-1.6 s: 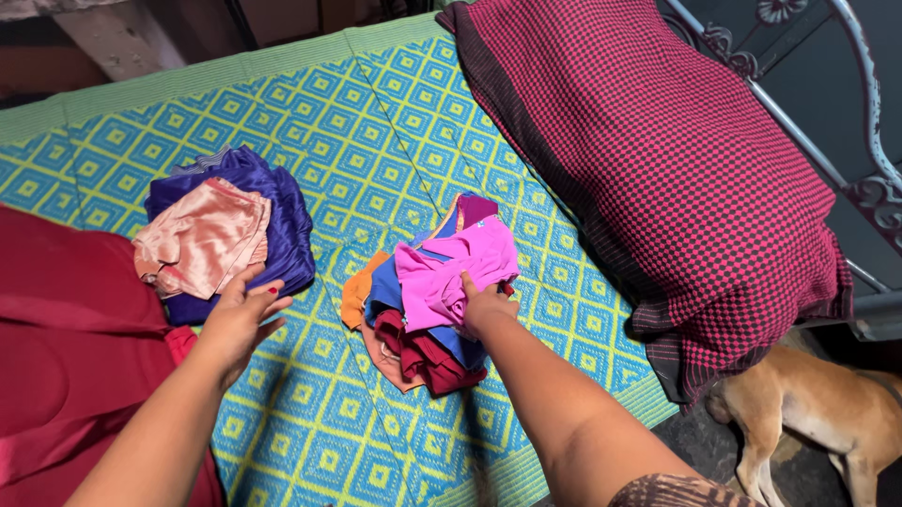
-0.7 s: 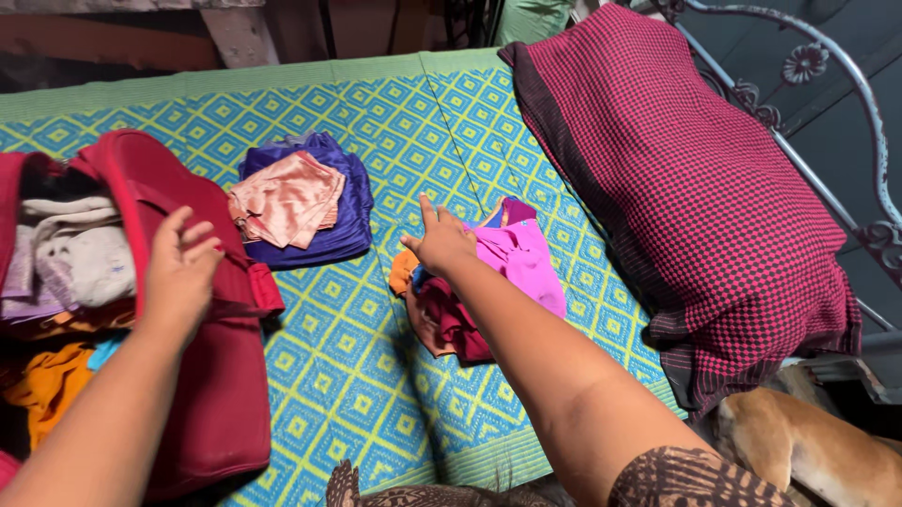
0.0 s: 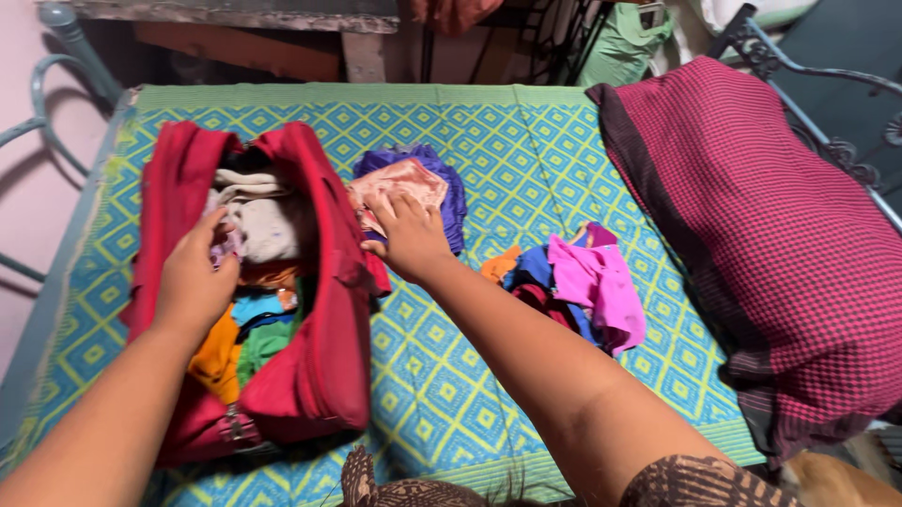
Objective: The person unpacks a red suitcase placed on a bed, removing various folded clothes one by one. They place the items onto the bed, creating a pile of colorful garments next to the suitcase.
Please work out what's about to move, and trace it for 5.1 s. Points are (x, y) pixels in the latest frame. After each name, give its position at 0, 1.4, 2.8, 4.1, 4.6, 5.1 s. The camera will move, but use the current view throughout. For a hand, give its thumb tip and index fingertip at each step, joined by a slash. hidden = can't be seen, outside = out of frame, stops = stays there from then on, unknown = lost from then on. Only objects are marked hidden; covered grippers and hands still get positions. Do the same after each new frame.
red soft suitcase: (254, 293) (254, 294) (272, 290) (286, 296) (282, 301) (279, 300)
left hand: (226, 256)/(218, 211) (181, 304)/(181, 255) (225, 305)/(235, 276) (233, 354)/(245, 301) (222, 369)/(246, 329) (231, 369)/(244, 343)
right hand: (363, 248)/(369, 195) (302, 295)/(308, 244) (329, 302)/(335, 248) (330, 333)/(334, 279) (322, 343)/(339, 297) (327, 353)/(357, 314)

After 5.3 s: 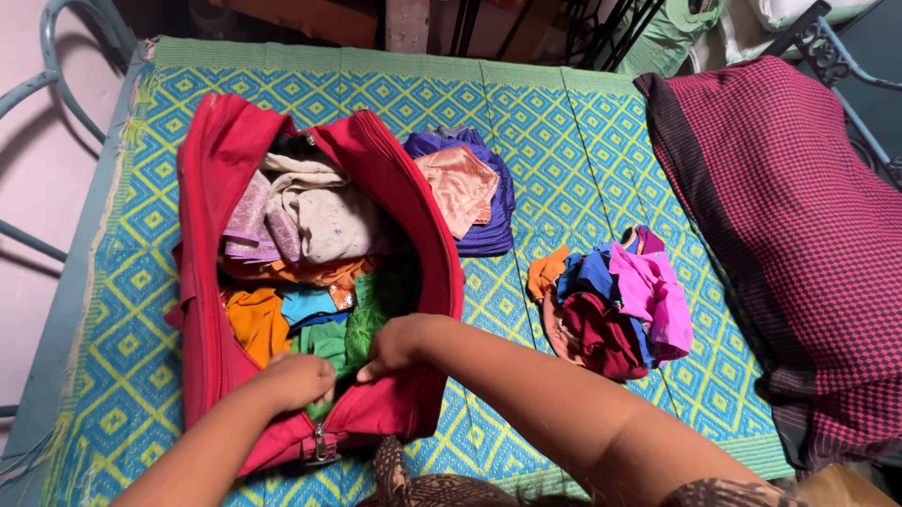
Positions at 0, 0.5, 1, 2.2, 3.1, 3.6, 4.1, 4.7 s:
red soft suitcase: (318, 284) (324, 285) (323, 286) (302, 281) (300, 277) (291, 273) (293, 268) (300, 274)
orange blouse with red trim: (257, 321) (257, 321) (257, 321) (257, 321) (257, 321) (257, 321) (237, 270) (264, 260)
left hand: (329, 386)/(325, 393) (321, 433)/(318, 428) (268, 256)/(260, 247) (232, 277)/(236, 231) (291, 303)/(265, 264) (296, 336)/(265, 308) (271, 349)/(263, 314) (251, 289)/(262, 279)
right hand: (366, 383)/(387, 366) (383, 409)/(390, 396) (400, 280)/(405, 254) (399, 314)/(397, 238) (344, 322)/(340, 262) (318, 330)/(314, 274) (320, 322)/(319, 269) (335, 314)/(337, 261)

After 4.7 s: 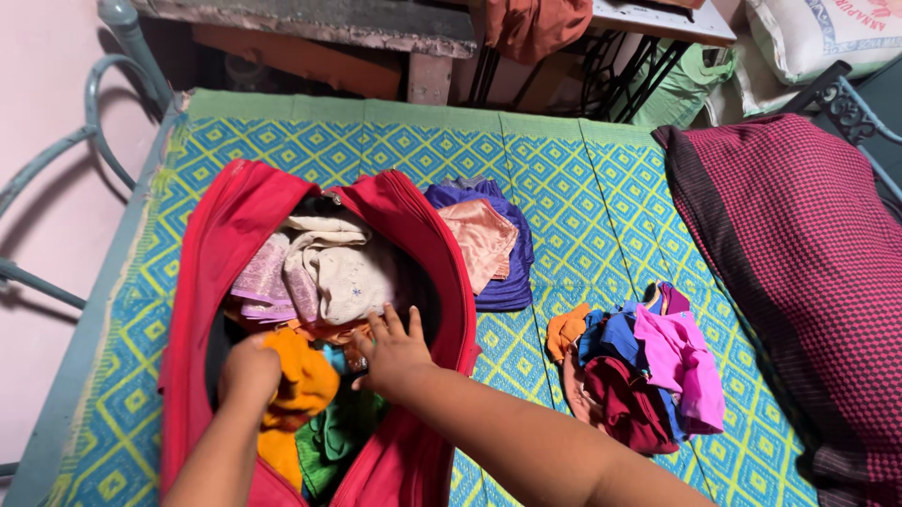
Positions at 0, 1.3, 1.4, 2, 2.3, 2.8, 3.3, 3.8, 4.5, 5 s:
red soft suitcase: (317, 341) (355, 394) stops
orange blouse with red trim: (296, 387) (574, 269) (523, 258) (391, 334) (414, 340) (483, 361) (560, 430) (667, 430) (668, 362) (725, 341)
left hand: (266, 356)/(276, 343) outside outside (285, 239)/(311, 229) (323, 273)/(333, 249) (380, 291)/(397, 276) (366, 259)/(401, 230) (491, 294)/(494, 280) (556, 300)/(540, 272) (629, 282)/(636, 283)
right hand: (352, 389)/(355, 329) (353, 344)/(360, 298) (362, 324)/(370, 301) (382, 280)/(356, 281) (399, 262)/(358, 264) (393, 277)/(379, 260) (475, 266)/(439, 247) (505, 327)/(485, 292) (643, 301)/(637, 248) (630, 317)/(659, 255)

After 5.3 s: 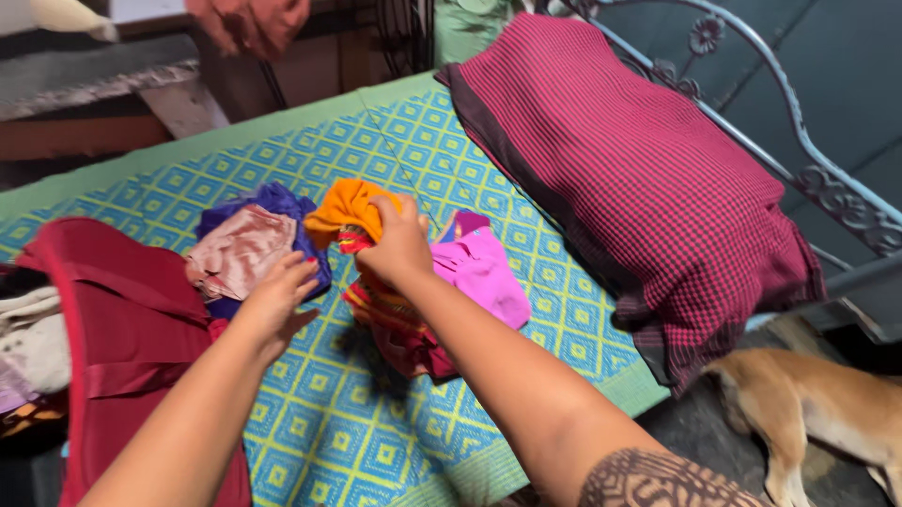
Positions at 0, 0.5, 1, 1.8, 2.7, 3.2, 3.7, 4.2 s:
orange blouse with red trim: (359, 239) (430, 245) (447, 259) (441, 274) (451, 268) (463, 288) stops
left hand: (311, 266)/(307, 253) (285, 291)/(262, 277) (373, 273)/(353, 235) (429, 315)/(437, 263) (423, 319)/(427, 253) (407, 308)/(401, 252) (356, 310)/(342, 249) (193, 332)/(154, 273)
right hand: (362, 254)/(375, 202) (428, 263)/(438, 221) (430, 292)/(443, 237) (438, 324)/(432, 263) (424, 320)/(439, 254) (424, 327)/(445, 250) (378, 321)/(399, 243) (230, 330)/(239, 252)

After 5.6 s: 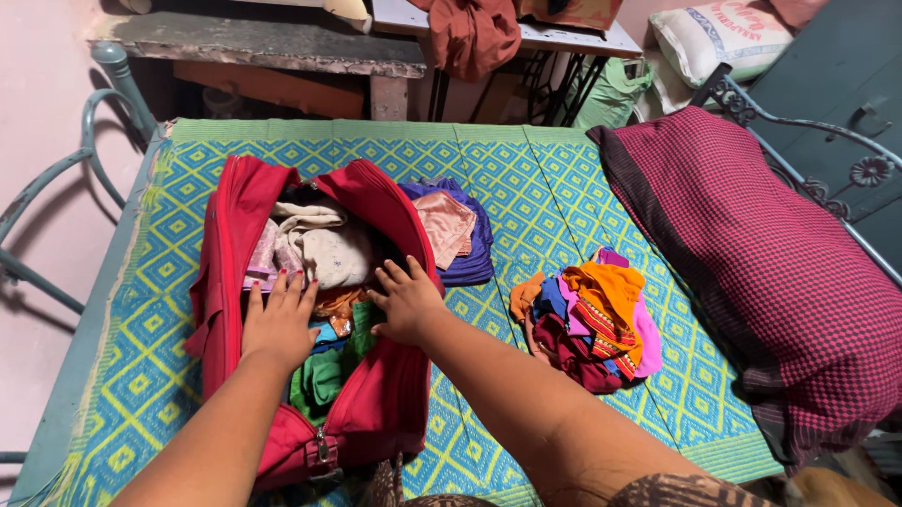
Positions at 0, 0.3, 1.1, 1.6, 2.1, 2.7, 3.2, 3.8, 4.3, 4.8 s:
red soft suitcase: (316, 321) (309, 327) (317, 321) (313, 321) (315, 320) (316, 315) (296, 308) (289, 305) (289, 299) (296, 290)
light blue blouse: (324, 334) (324, 334) (324, 334) (324, 334) (324, 334) (324, 334) (320, 336) (321, 328) (328, 331) (291, 334)
left hand: (316, 331)/(311, 280) (317, 346)/(309, 298) (333, 411)/(327, 347) (326, 423)/(338, 364) (332, 418)/(339, 373) (348, 350)/(325, 337) (310, 347)/(304, 330) (308, 341)/(311, 336) (329, 346)/(323, 324) (326, 339)/(328, 340)
right hand: (372, 332)/(368, 289) (372, 332)/(367, 290) (368, 356)/(363, 317) (358, 360)/(355, 323) (354, 361)/(354, 325) (357, 363)/(357, 327) (358, 361)/(359, 326) (356, 360)/(356, 325) (363, 364)/(362, 328) (367, 363)/(367, 329)

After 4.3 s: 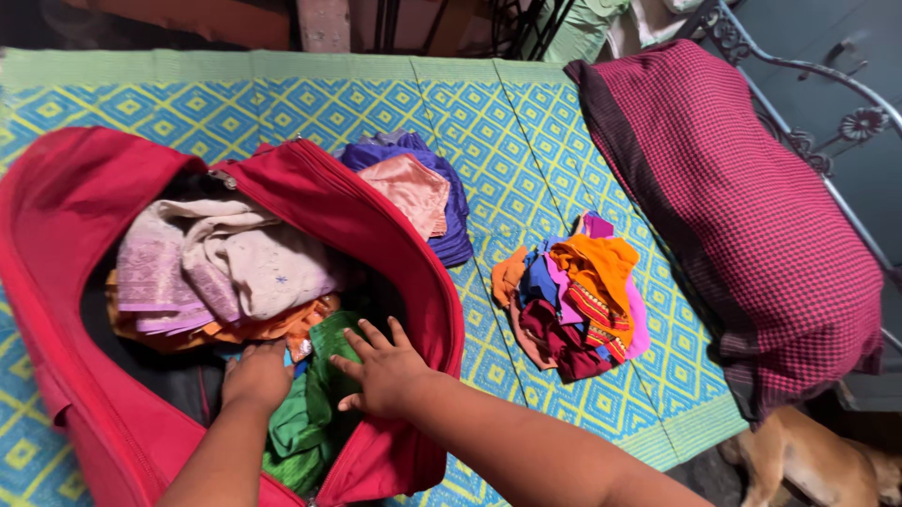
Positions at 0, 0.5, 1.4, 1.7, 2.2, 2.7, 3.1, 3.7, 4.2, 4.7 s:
red soft suitcase: (233, 321) (242, 305) (259, 331) (289, 369) stops
light blue blouse: (289, 358) (240, 365) (300, 328) (291, 333) (313, 242) (399, 236) (435, 143) (337, 316) (382, 268) (575, 267)
left hand: (292, 369)/(281, 340) (286, 356)/(289, 354) (273, 342)/(281, 340) (258, 317)/(272, 306) (306, 272)/(314, 240) (398, 316)/(415, 272) (344, 258)/(388, 259) (291, 263)/(330, 224) (404, 231)/(377, 192) (555, 292)/(574, 243)
right hand: (341, 407)/(334, 356) (346, 404)/(340, 355) (339, 393)/(336, 346) (329, 349)/(334, 316) (340, 235)/(305, 263) (398, 221)/(385, 232) (417, 214)/(415, 197) (453, 339)/(395, 300) (483, 274)/(450, 234) (592, 248)/(540, 249)

